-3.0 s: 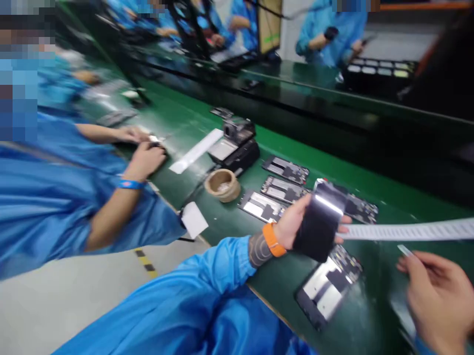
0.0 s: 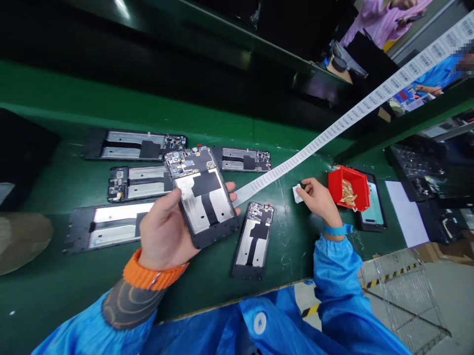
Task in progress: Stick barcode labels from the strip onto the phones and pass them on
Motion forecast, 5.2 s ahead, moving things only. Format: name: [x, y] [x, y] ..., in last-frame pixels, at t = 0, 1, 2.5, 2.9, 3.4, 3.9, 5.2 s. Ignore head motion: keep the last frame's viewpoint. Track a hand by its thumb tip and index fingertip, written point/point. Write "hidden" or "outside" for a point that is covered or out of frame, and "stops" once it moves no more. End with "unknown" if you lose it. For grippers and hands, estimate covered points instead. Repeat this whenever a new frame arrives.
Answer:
black phone with open back: [202, 195] [225, 215] [231, 219] [236, 222] [232, 222] [269, 196] [276, 201]
small folded white paper: [298, 193] [263, 210] [271, 212] [271, 214] [267, 215] hidden [293, 174]
left hand: [187, 184]/[218, 175] [220, 227]/[250, 204] [226, 224]/[253, 215] [238, 235]/[253, 221] [226, 209]/[256, 211] [249, 173]/[287, 188] [273, 218]/[267, 171]
right hand: [299, 187]/[301, 185] [262, 207]/[266, 207] [267, 206]/[261, 208] [265, 208]/[263, 212] [265, 208]/[259, 212] [304, 193]/[306, 196] [273, 221]/[292, 197]

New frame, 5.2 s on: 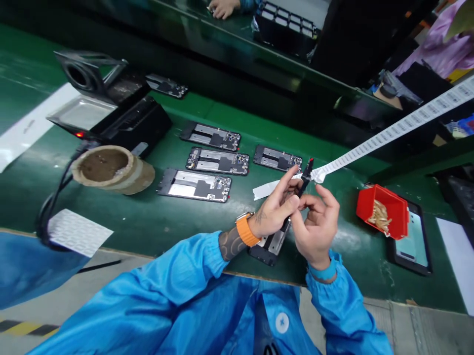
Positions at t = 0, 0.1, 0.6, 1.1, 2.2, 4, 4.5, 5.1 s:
black phone with open back: [301, 189] [297, 190] [293, 192] [290, 187] [298, 188] [277, 70] stops
black phone with open back: [166, 86] [166, 86] [166, 86] [166, 86] [166, 86] hidden [227, 101] [251, 204]
left hand: [297, 199]/[297, 166] [295, 198]/[299, 167] [271, 167]/[285, 161] [255, 152]/[280, 163] [268, 159]/[279, 172] unknown
right hand: [295, 207]/[316, 186] [295, 209]/[319, 187] [298, 209]/[320, 184] [306, 203]/[333, 180] [315, 197]/[338, 180] [325, 194]/[340, 178] [359, 190]/[352, 189] [329, 178]/[326, 179]

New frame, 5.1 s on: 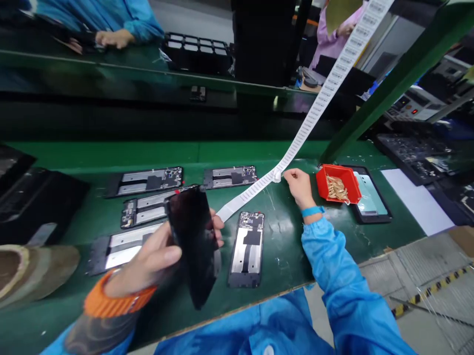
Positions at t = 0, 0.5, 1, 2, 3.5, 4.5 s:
black phone with open back: [193, 244] [191, 236] [197, 226] [192, 215] [200, 216] [188, 226]
long white barcode label strip: [315, 113] [315, 113] [315, 113] [315, 113] [280, 132] [278, 153]
left hand: [181, 250]/[213, 218] [188, 219]/[214, 210] [199, 216]/[204, 212] [158, 209]/[210, 204] [178, 207]/[215, 199] [202, 219]/[209, 222]
right hand: [285, 175]/[284, 176] [281, 178]/[280, 181] [282, 178]/[283, 177] [292, 173]/[293, 176] [249, 198]/[249, 202] [190, 270]/[200, 264]

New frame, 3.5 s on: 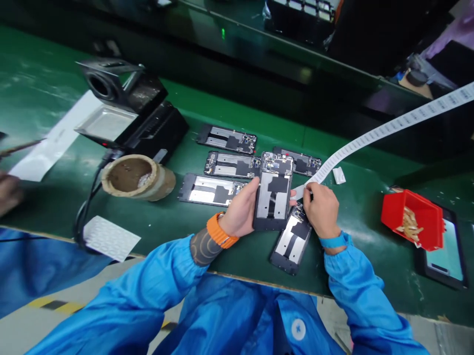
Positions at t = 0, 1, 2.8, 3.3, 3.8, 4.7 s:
black phone with open back: [273, 190] [260, 191] [291, 209] [287, 72] [270, 47] [270, 47]
black phone with open back: [300, 163] [300, 163] [300, 163] [300, 163] [300, 163] [297, 142]
long white barcode label strip: [378, 133] [354, 154] stops
left hand: [262, 175]/[288, 180] [276, 194]/[276, 198] [270, 204]/[268, 218] [314, 62]/[310, 65] [314, 99]/[306, 94] [293, 156]/[288, 133]
right hand: [308, 189]/[305, 193] [259, 234]/[268, 234] [332, 201]/[320, 206] [344, 191]/[338, 191] [341, 188]/[336, 189] [309, 179]/[312, 176]

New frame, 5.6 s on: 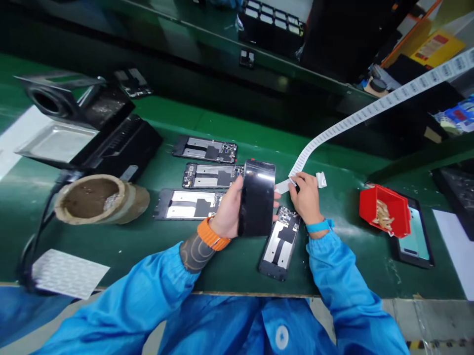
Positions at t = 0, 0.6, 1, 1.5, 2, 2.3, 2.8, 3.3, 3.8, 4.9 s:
long white barcode label strip: [363, 115] [357, 119] [349, 120] [340, 154] stops
small barcode label: hidden hidden hidden [303, 181] [267, 227] [269, 228] [269, 229] [262, 230] [253, 235] hidden
left hand: [244, 174]/[275, 186] [243, 175]/[273, 185] [242, 174]/[274, 184] [225, 166]/[269, 181] [230, 171]/[275, 183] [230, 172]/[278, 186] [233, 176]/[274, 182] [231, 172]/[276, 185] [234, 174]/[276, 187] [229, 178]/[267, 183]
right hand: [291, 183]/[288, 179] [291, 185]/[287, 187] [289, 187]/[285, 187] [301, 187]/[303, 189] [273, 223]/[273, 225] [276, 224]/[278, 227] [276, 224]/[278, 225] [269, 228]/[271, 228] [260, 232]/[260, 232] [254, 226]/[267, 217]

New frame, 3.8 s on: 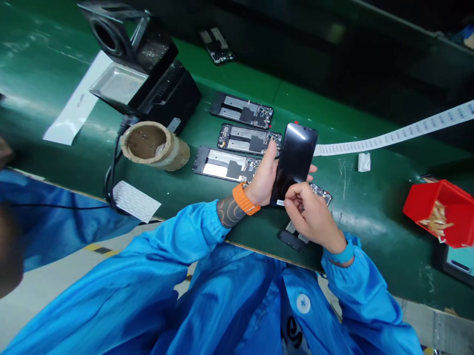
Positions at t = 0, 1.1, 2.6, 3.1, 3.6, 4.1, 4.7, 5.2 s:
black phone with open back: [294, 166] [282, 167] hidden hidden [305, 16] stops
long white barcode label strip: [396, 136] [396, 136] [396, 136] [396, 136] [396, 136] outside outside outside
left hand: [269, 137]/[313, 158] [264, 139]/[304, 151] unknown
right hand: [288, 201]/[288, 201] [282, 195]/[296, 189] [346, 168]/[345, 165] [338, 172]/[336, 172] [343, 171]/[339, 171] [332, 156]/[332, 153] [339, 164]/[334, 160] [340, 163]/[333, 163]

